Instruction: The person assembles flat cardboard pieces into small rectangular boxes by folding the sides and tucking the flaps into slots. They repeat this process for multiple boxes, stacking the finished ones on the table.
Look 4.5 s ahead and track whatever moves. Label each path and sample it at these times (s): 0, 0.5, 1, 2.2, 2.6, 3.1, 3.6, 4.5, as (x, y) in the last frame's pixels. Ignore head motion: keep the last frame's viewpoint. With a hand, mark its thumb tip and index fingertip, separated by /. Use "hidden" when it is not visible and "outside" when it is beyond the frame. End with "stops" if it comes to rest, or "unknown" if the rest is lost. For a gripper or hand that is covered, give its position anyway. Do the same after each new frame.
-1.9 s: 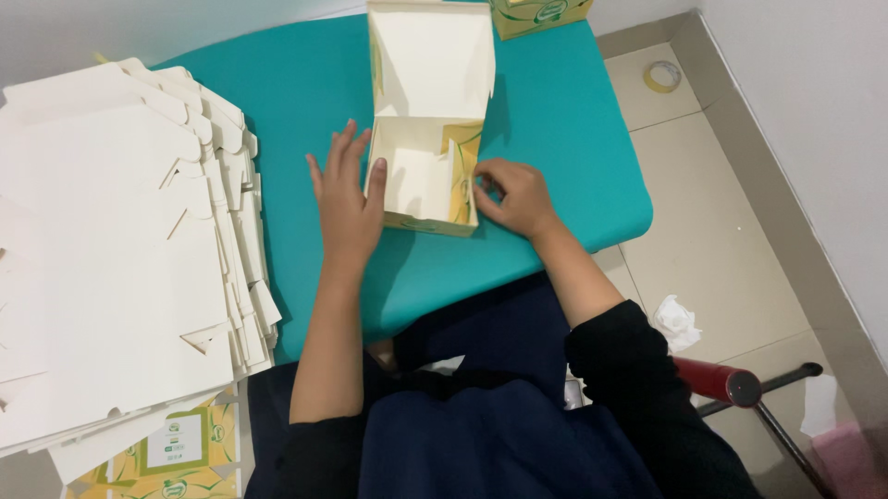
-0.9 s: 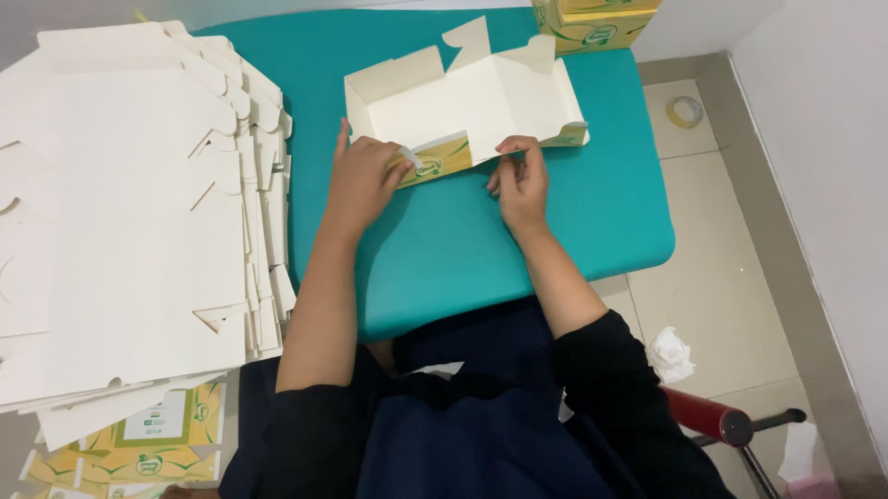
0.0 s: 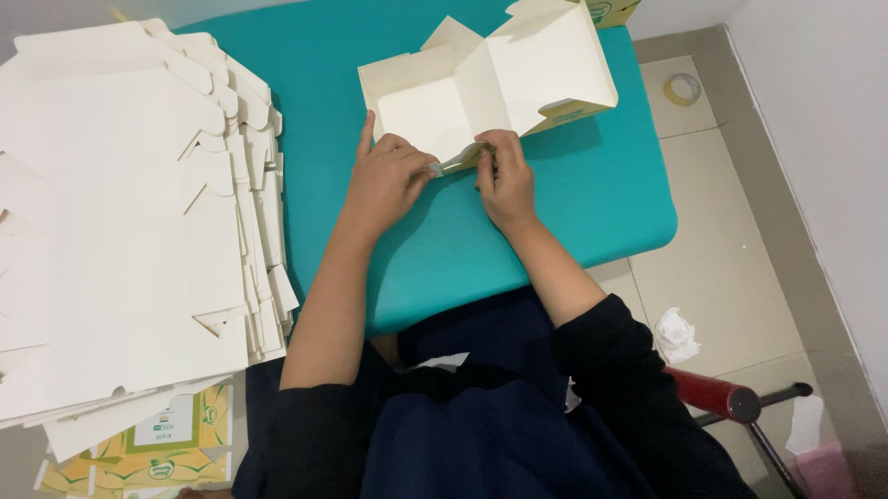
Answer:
yellow and white snack box: (481, 94) (471, 90) (468, 92) (454, 118) (441, 131) (437, 134) stops
left hand: (437, 172)/(436, 166) (439, 169)/(437, 165) (427, 155)/(418, 155) (403, 136)/(406, 129) (355, 126)/(349, 103) (347, 112)/(343, 121) (369, 132)/(363, 131) (359, 151)/(374, 120)
right hand: (491, 150)/(477, 142) (466, 163)/(448, 153) (464, 166)/(446, 152) (472, 163)/(471, 171) (478, 165)/(474, 175) (471, 170)/(469, 180) stops

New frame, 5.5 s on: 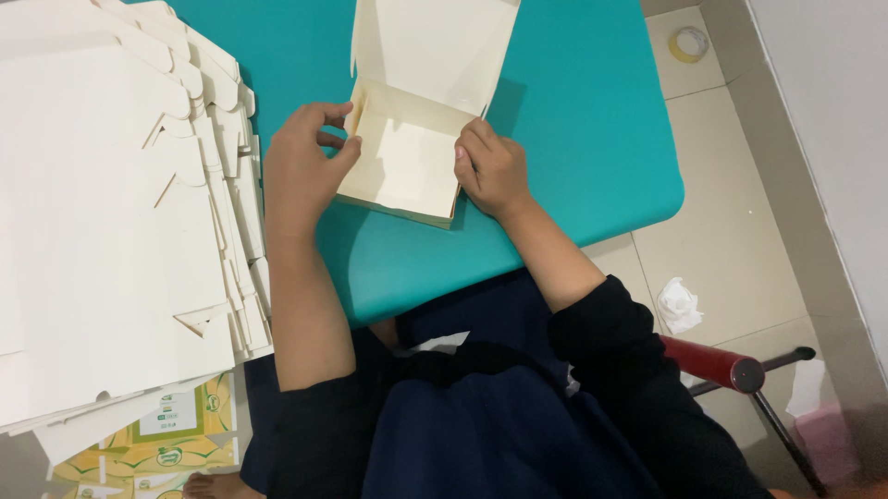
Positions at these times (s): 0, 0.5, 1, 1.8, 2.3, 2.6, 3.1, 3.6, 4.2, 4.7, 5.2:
yellow and white snack box: (419, 114) (417, 111) (414, 113) (450, 105) (456, 104) (452, 105) (444, 139) (439, 140) stops
left hand: (353, 135)/(349, 110) (339, 131)/(353, 108) (342, 135)/(349, 118) (352, 106)/(363, 103) (369, 140)/(374, 93) (380, 124)/(372, 77) (389, 135)/(367, 65) (357, 127)/(361, 72) (357, 137)/(368, 75) stops
right hand: (458, 149)/(461, 157) (457, 148)/(462, 156) (458, 148)/(461, 155) (512, 119)/(516, 132) (565, 50)/(534, 50) (525, 54)/(514, 17) (520, 97)/(510, 57) (521, 99)/(508, 60) (517, 98)/(512, 117) (517, 106)/(507, 69) (518, 109)/(507, 73)

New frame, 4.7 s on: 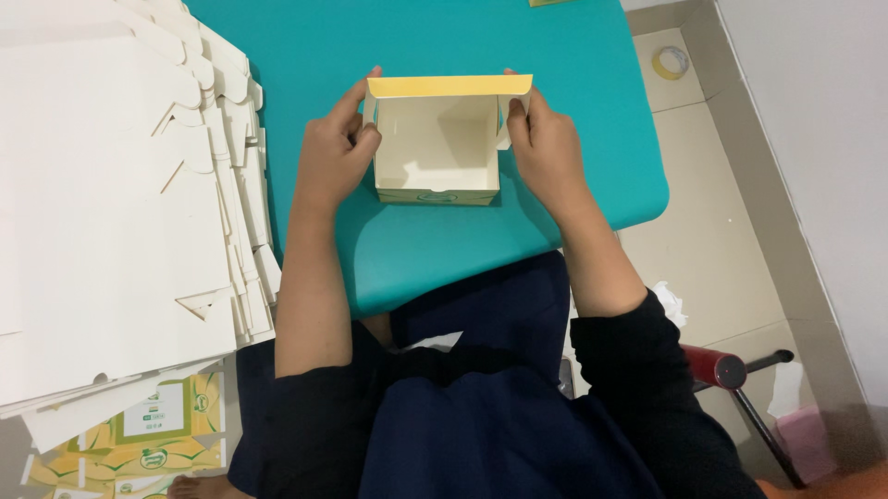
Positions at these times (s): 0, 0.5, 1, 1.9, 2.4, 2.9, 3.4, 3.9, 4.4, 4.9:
yellow and white snack box: (441, 139) (442, 140) (439, 141) (451, 123) (454, 133) (448, 131) (472, 105) outside outside outside
left hand: (365, 128)/(377, 71) (364, 130)/(377, 72) (364, 130)/(375, 70) (405, 162)/(395, 94) (416, 180)/(400, 100) (413, 169)/(396, 101) (493, 208)/(440, 146) outside outside (469, 208)/(474, 178)
right hand: (517, 105)/(507, 70) (518, 107)/(508, 74) (514, 110)/(506, 76) (515, 151)/(499, 87) (509, 168)/(506, 112) (504, 166)/(497, 127) (537, 165)/(550, 133) outside outside (501, 117)/(498, 70)

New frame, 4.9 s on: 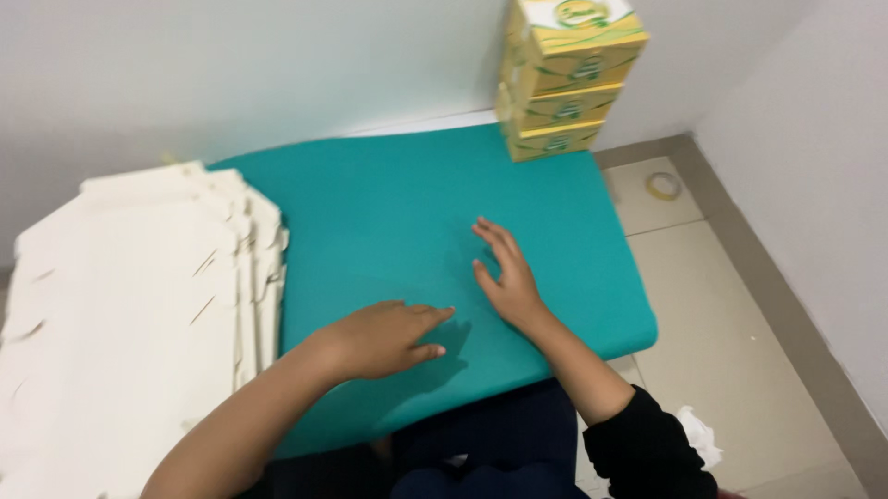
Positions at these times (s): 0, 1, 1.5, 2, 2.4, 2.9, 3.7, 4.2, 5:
flat die-cut cardboard box blank: (122, 340) (122, 340) (146, 349) (204, 329) (391, 285) (426, 270) (427, 269) (423, 271) (438, 289)
left hand: (445, 347)/(453, 316) (88, 463)/(69, 444) (151, 484)/(79, 457) (133, 469)/(138, 470) (354, 395)/(352, 392) (390, 351)/(365, 319) (405, 381)/(398, 340) (390, 390)/(390, 365) (458, 388)/(434, 337)
right hand: (477, 261)/(471, 225) (234, 469)/(227, 436) (238, 441)/(233, 440) (319, 398)/(300, 391) (525, 351)/(513, 348) (480, 349)/(460, 326) (483, 363)/(473, 331) (478, 348)/(463, 330) (479, 336)/(467, 320)

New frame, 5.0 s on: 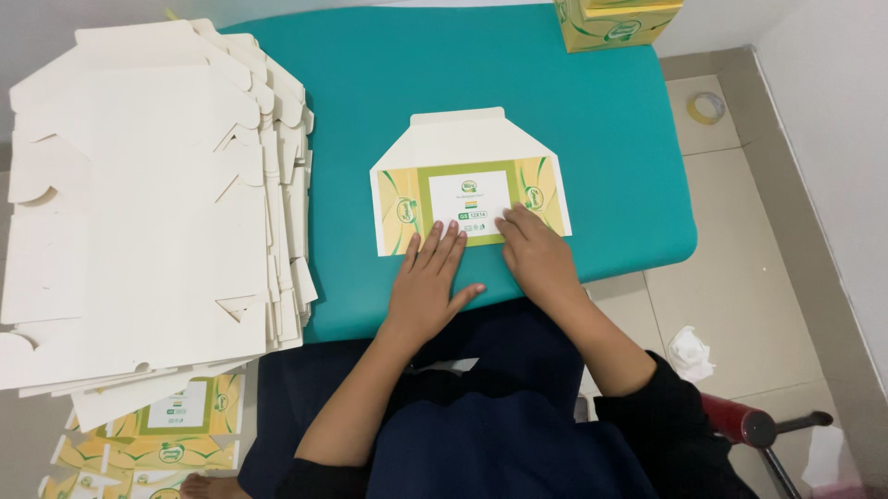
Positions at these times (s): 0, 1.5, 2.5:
flat die-cut cardboard box blank: (469, 187) (468, 186) (443, 168)
left hand: (487, 286)/(466, 233) (424, 240)/(366, 185) (414, 231)/(322, 181)
right hand: (511, 239)/(499, 221) (542, 240)/(529, 231) (469, 271)/(458, 241)

